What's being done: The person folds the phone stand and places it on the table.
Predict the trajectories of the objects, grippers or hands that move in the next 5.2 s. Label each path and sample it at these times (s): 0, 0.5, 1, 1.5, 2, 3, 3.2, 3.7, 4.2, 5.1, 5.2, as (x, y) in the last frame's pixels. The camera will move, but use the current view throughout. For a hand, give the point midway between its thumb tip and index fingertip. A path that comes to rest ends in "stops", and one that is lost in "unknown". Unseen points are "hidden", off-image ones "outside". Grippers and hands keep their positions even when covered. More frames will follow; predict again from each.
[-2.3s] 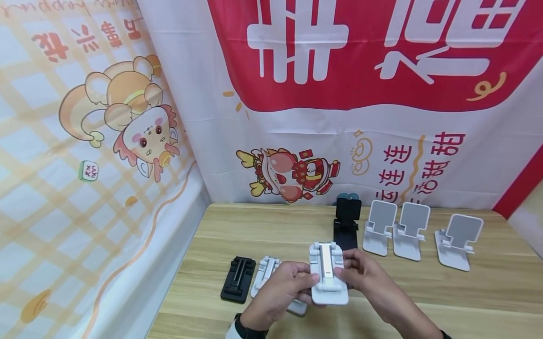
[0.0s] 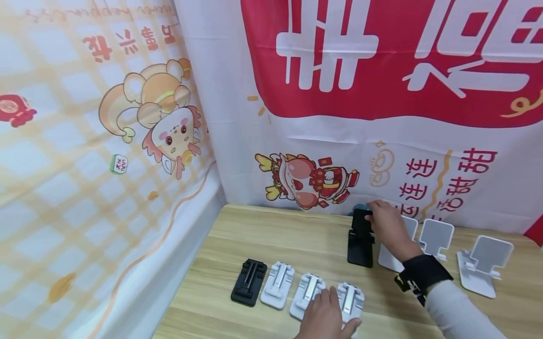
white folding phone stand: (350, 304) (360, 316) stops
black folding phone stand: (361, 237) (363, 239) (356, 275) (352, 284) (357, 287) (350, 286) (346, 286) (335, 269) (333, 270) (339, 275) (339, 275)
left hand: (341, 303) (332, 285) (331, 278) (331, 292) (336, 290) (329, 287) (326, 285) (315, 265) (313, 266) (318, 267) (319, 268)
right hand: (362, 210) (366, 212) (361, 238) (352, 248) (349, 259) (352, 254) (347, 261) (329, 297) (344, 255) (343, 268) (343, 268)

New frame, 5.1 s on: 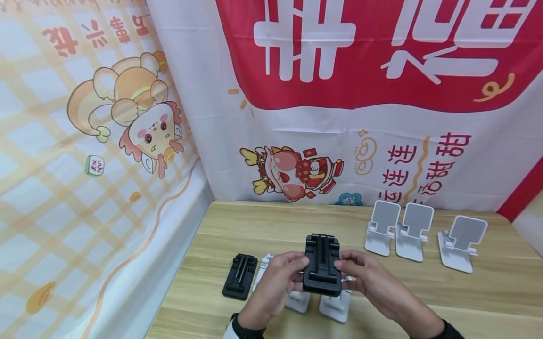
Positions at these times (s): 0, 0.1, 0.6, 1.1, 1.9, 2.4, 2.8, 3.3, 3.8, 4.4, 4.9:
black folding phone stand: (322, 264) (323, 264) (322, 267) (322, 260) (220, 299) (222, 312) (221, 315) (215, 320) stops
white folding phone stand: (382, 228) (382, 228) (382, 228) (382, 228) (382, 228) (382, 228) (381, 228) (379, 226) (343, 255) (328, 280) (333, 277)
left hand: (305, 257) (306, 258) (311, 257) (314, 267) (211, 315) (213, 331) (215, 326) (224, 285) (305, 269) (319, 288) (320, 282)
right hand: (329, 257) (329, 257) (328, 267) (319, 265) (369, 228) (379, 212) (378, 203) (377, 203) (347, 222) (327, 246) (328, 256)

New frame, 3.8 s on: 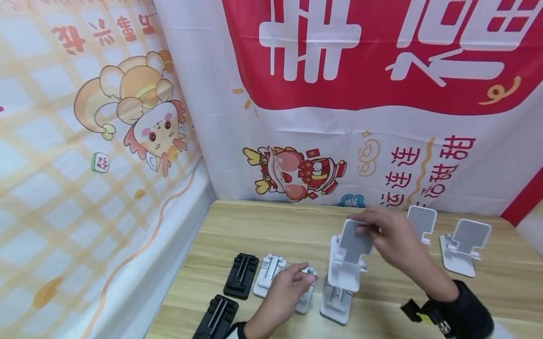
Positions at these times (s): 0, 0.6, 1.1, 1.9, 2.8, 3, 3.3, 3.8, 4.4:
white folding phone stand: (349, 255) (335, 280) (338, 276) (332, 282) (315, 264) (311, 264) (315, 266) (319, 268) (319, 272)
left hand: (307, 269) (320, 288) (322, 282) (317, 285) (299, 264) (297, 263) (299, 263) (299, 266) (304, 269)
right hand: (350, 223) (329, 246) (330, 256) (330, 252) (304, 292) (312, 278) (323, 255) (322, 264) (322, 269)

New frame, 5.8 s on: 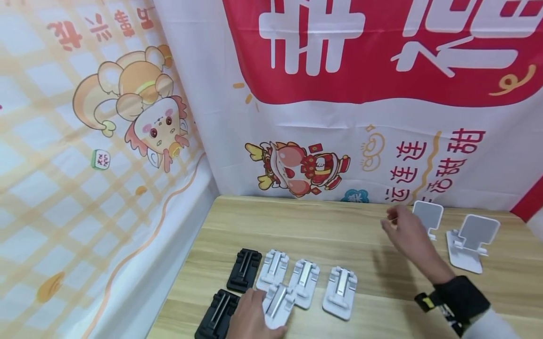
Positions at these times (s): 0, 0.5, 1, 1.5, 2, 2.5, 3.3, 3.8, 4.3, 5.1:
white folding phone stand: (277, 305) (266, 312) (255, 319) (247, 317) stops
white folding phone stand: (427, 219) (416, 233) (415, 233) (358, 257) (345, 290) (339, 281) (336, 283) (334, 282) (316, 261) (316, 267)
right hand: (378, 216) (409, 203) (409, 205) (360, 220) (334, 250) (327, 243) (322, 252) (330, 249) (308, 287) (320, 245)

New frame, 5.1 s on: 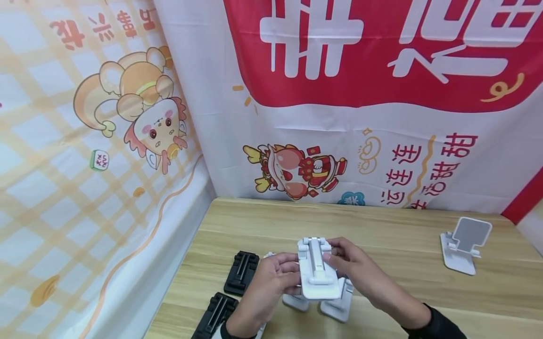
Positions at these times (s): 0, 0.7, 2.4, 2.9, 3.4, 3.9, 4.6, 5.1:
white folding phone stand: (318, 267) (318, 270) hidden (290, 324) (292, 329) stops
white folding phone stand: (465, 245) (465, 245) (465, 245) (455, 246) (436, 240) (357, 263) (342, 272) (333, 265)
right hand: (319, 246) (318, 249) (434, 206) (453, 219) (435, 209) (352, 223) (336, 229) (326, 243)

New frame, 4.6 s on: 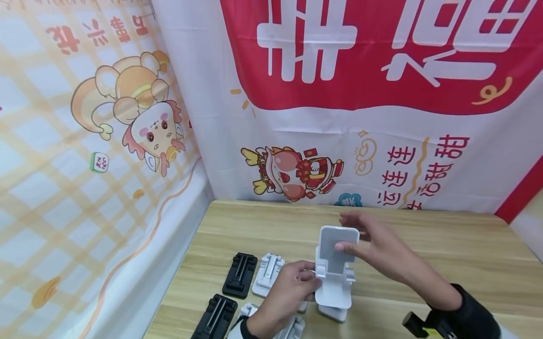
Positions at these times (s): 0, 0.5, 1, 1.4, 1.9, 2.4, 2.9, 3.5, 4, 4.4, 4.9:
white folding phone stand: (336, 266) (329, 262) (327, 269) (329, 266) (326, 266) (320, 265) (310, 256) (312, 256) (312, 258) (313, 265) (324, 319)
left hand: (319, 273) (312, 269) (311, 269) (313, 272) (309, 270) (305, 265) (293, 255) (294, 255) (294, 254) (297, 260) (309, 318)
right hand: (333, 229) (323, 242) (318, 250) (320, 244) (326, 236) (316, 257) (302, 272) (317, 255) (317, 260) (317, 267) (329, 320)

